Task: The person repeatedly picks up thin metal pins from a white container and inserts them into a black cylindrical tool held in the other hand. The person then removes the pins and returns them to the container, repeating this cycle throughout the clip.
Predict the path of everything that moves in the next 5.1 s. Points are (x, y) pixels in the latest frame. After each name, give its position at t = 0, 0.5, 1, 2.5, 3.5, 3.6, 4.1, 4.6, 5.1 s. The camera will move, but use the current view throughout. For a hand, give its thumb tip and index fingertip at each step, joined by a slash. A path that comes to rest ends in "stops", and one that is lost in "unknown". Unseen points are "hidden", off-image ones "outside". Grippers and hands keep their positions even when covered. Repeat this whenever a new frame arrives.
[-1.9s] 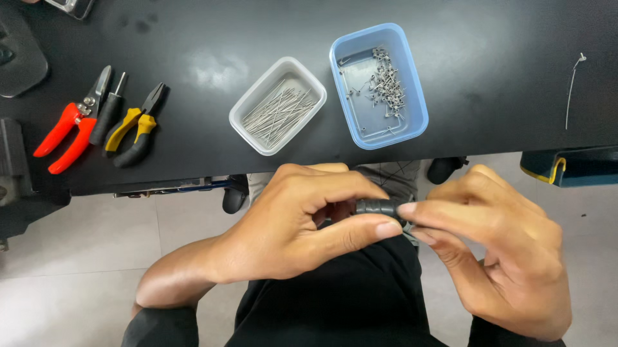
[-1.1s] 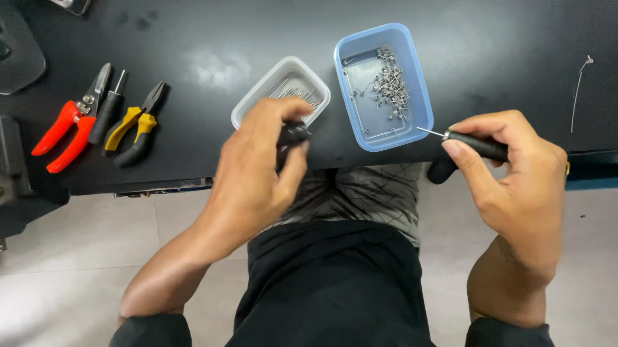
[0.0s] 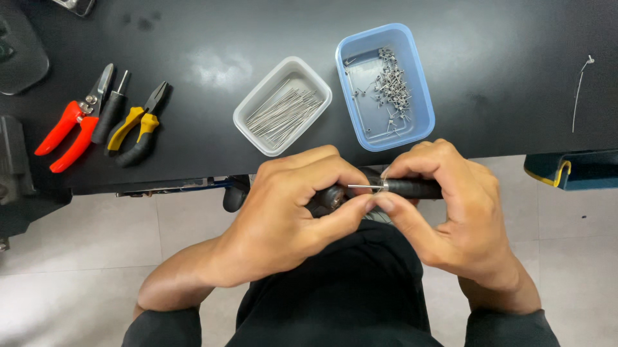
black-handled tool with thin metal rod: (409, 189) (428, 199) (447, 204) (438, 215) (438, 210) (446, 184) (436, 148) (407, 172) (405, 192)
black cylindrical winding tool: (328, 198) (378, 192) (398, 208) (384, 222) (375, 212) (354, 186) (335, 186) (316, 186) (371, 195)
thin metal pin: (372, 198) (388, 174) (420, 252) (414, 226) (401, 217) (390, 190) hidden hidden hidden
thin metal pin: hidden hidden hidden hidden hidden hidden hidden (366, 184) (385, 187)
left hand: (372, 199)/(363, 195) (366, 166)/(351, 219) (376, 206)/(399, 200) (385, 232)/(399, 207) (383, 233)/(398, 190) (360, 203)/(369, 175) (278, 102)/(272, 109) (367, 180)/(367, 186) (360, 217)/(399, 166)
right hand: (380, 196)/(393, 176) (401, 187)/(417, 179) (424, 217)/(416, 141) (420, 225)/(403, 175) (415, 221)/(419, 195) (421, 197)/(431, 172) (411, 146)/(422, 135) (382, 179)/(396, 159) (382, 195)/(400, 181)

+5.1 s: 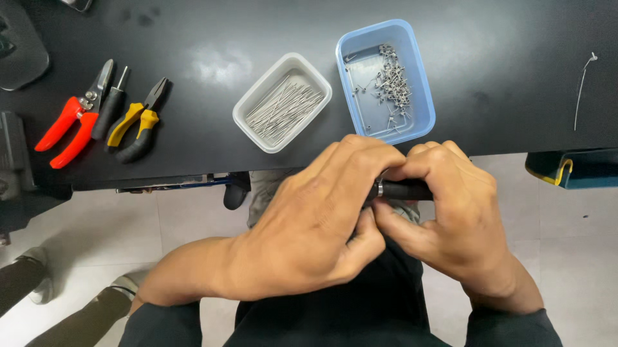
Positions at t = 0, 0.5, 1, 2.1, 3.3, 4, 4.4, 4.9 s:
black-handled tool with thin metal rod: (406, 190) (429, 199) (423, 214) (440, 210) (471, 145) (417, 153) (418, 182) (439, 195)
black cylindrical winding tool: (371, 193) (378, 200) (377, 207) (385, 211) hidden (313, 178) (348, 181) (389, 193)
thin metal pin: (385, 185) (402, 188) (390, 179) (408, 231) hidden hidden hidden hidden
thin metal pin: hidden hidden hidden hidden hidden (372, 160) (387, 176) (414, 161)
left hand: (359, 215)/(399, 164) (379, 214)/(388, 188) (369, 189)/(331, 216) (389, 235)/(397, 194) (282, 113)/(287, 87) (361, 166)/(352, 180) (367, 194)/(371, 174) (389, 199)/(383, 196)
right hand: (382, 193)/(400, 179) (400, 213)/(393, 160) (413, 214)/(397, 202) (425, 219)/(410, 169) (447, 144)/(456, 131) (391, 159)/(409, 136) (378, 186)/(405, 170) (412, 198)/(429, 177)

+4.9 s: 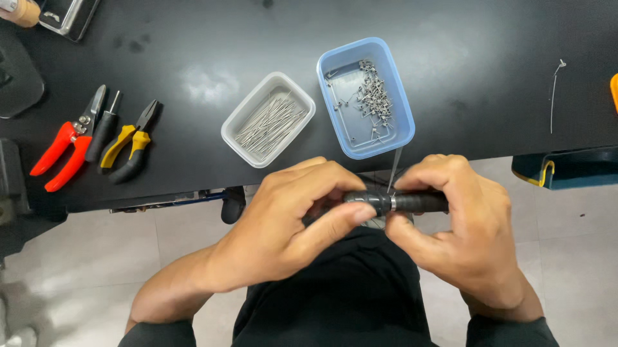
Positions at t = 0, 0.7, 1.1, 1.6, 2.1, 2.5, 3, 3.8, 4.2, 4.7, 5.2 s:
black-handled tool with thin metal rod: (419, 202) (414, 215) (419, 217) (422, 224) (429, 230) (424, 220) (434, 158) (400, 187) (407, 199) (410, 207) (407, 214)
black cylindrical winding tool: (367, 202) (371, 221) (362, 221) (365, 228) (365, 230) (355, 218) (337, 215) (311, 211) (351, 197) (363, 204) (363, 221)
thin metal pin: (394, 171) (383, 246) (394, 245) (392, 246) (390, 240) (381, 226) hidden hidden hidden hidden hidden
thin metal pin: hidden hidden hidden hidden hidden hidden hidden (363, 196) (372, 218) (383, 247) (379, 243)
left hand: (365, 209)/(362, 205) (365, 231)/(377, 211) (364, 245)/(364, 208) (372, 253)/(370, 208) (375, 252)/(388, 216) (365, 238)/(372, 211) (268, 118)/(259, 128) (354, 203)/(349, 205) (364, 215)/(381, 157) (356, 215)/(376, 213) (360, 221)/(372, 210)
right hand: (394, 206)/(408, 185) (397, 226)/(371, 183) (400, 229)/(393, 191) (409, 238)/(393, 191) (407, 240)/(417, 211) (401, 239)/(403, 208) (409, 156)/(419, 147) (381, 198)/(386, 172) (370, 206)/(399, 182) (392, 219)/(364, 171) (392, 223)/(365, 191)

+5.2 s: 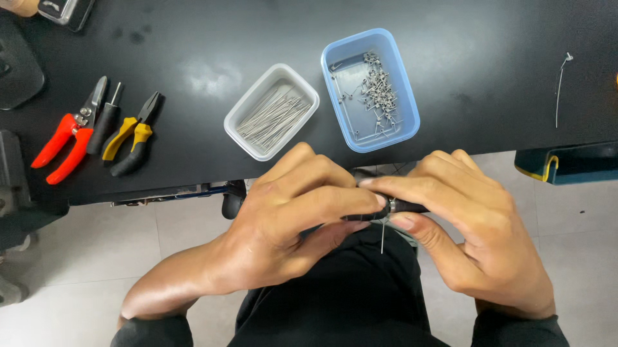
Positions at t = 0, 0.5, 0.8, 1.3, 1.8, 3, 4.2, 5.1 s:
black-handled tool with thin metal rod: (411, 206) (418, 213) (430, 220) (434, 217) (425, 205) (403, 144) (409, 192) (421, 206)
black cylindrical winding tool: (367, 213) (371, 220) (370, 214) (368, 212) (358, 206) hidden (348, 188) (360, 208)
thin metal pin: (382, 236) (391, 237) (396, 195) (400, 233) (385, 210) hidden hidden hidden
left hand: (363, 214)/(376, 202) (368, 221)/(382, 208) (370, 225)/(358, 221) (381, 234)/(388, 212) (369, 228)/(377, 193) (268, 109)/(260, 121) (358, 199)/(367, 148) (366, 230)/(364, 202)
right hand: (396, 216)/(368, 184) (407, 220)/(374, 187) (409, 229)/(413, 206) (407, 229)/(419, 196) (402, 220)/(402, 191) (383, 145)/(393, 128) (372, 195)/(399, 175) (392, 219)/(405, 190)

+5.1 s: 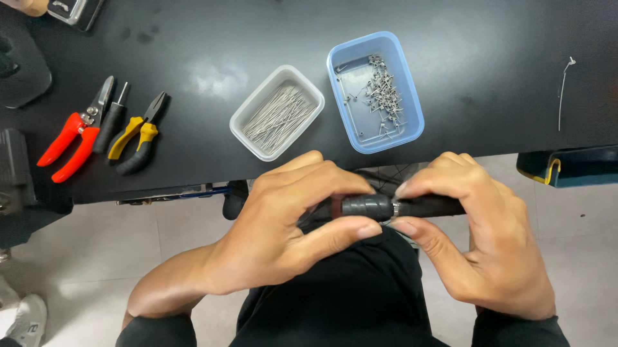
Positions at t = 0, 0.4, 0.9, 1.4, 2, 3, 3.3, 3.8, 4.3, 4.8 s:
black-handled tool with thin metal rod: (427, 206) (418, 225) (434, 213) (439, 222) (432, 220) (402, 156) (406, 176) (409, 197) (410, 204) (412, 208)
black cylindrical winding tool: (367, 207) (371, 221) (370, 218) (369, 214) (366, 221) (296, 175) (316, 199) (353, 187) (368, 199) (372, 212)
thin metal pin: hidden (385, 189) (385, 198) (393, 204) (399, 207) hidden hidden hidden hidden hidden
thin metal pin: hidden hidden hidden hidden hidden (349, 162) (366, 186) (375, 178) (385, 240) (384, 235)
left hand: (373, 229)/(370, 202) (362, 210)/(325, 233) (370, 218)/(370, 211) (379, 228)/(375, 226) (372, 238)/(389, 208) (339, 171)/(334, 180) (359, 196)/(347, 203) (364, 189)/(371, 153) (353, 204)/(380, 204) (361, 213)/(376, 205)
right hand: (398, 219)/(410, 190) (409, 220)/(391, 211) (410, 221)/(385, 214) (415, 224)/(391, 223) (413, 231)/(409, 204) (377, 163)/(394, 139) (383, 183)/(391, 163) (386, 195)/(399, 182) (398, 211)/(366, 179) (400, 214)/(371, 185)

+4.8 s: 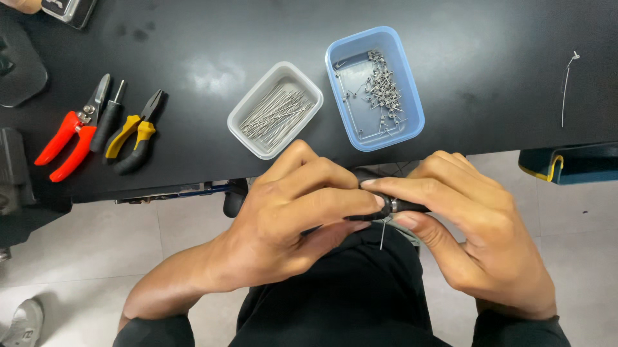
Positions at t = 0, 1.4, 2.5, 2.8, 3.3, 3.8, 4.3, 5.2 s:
black-handled tool with thin metal rod: (411, 206) (436, 215) (418, 144) (409, 142) (392, 152) (396, 183) (423, 192) (405, 213)
black cylindrical winding tool: (370, 211) (369, 218) (278, 149) (283, 158) (293, 174) (334, 186) (375, 192) (364, 212)
thin metal pin: (382, 234) (393, 228) hidden hidden hidden hidden hidden hidden
thin metal pin: hidden hidden hidden hidden (347, 161) (368, 180) (394, 158) hidden
left hand: (360, 212)/(374, 204) (380, 237)/(392, 205) (303, 126)/(301, 128) (287, 121)/(267, 118) (343, 166)/(342, 175) (347, 201)/(359, 169) (368, 193)/(358, 200) (373, 241)/(372, 175)
right hand: (399, 213)/(369, 184) (413, 227)/(426, 201) (396, 144)/(407, 131) (388, 147)/(400, 127) (370, 162)/(384, 137) (361, 187)/(386, 173) (393, 190)/(412, 179) (399, 211)/(373, 187)

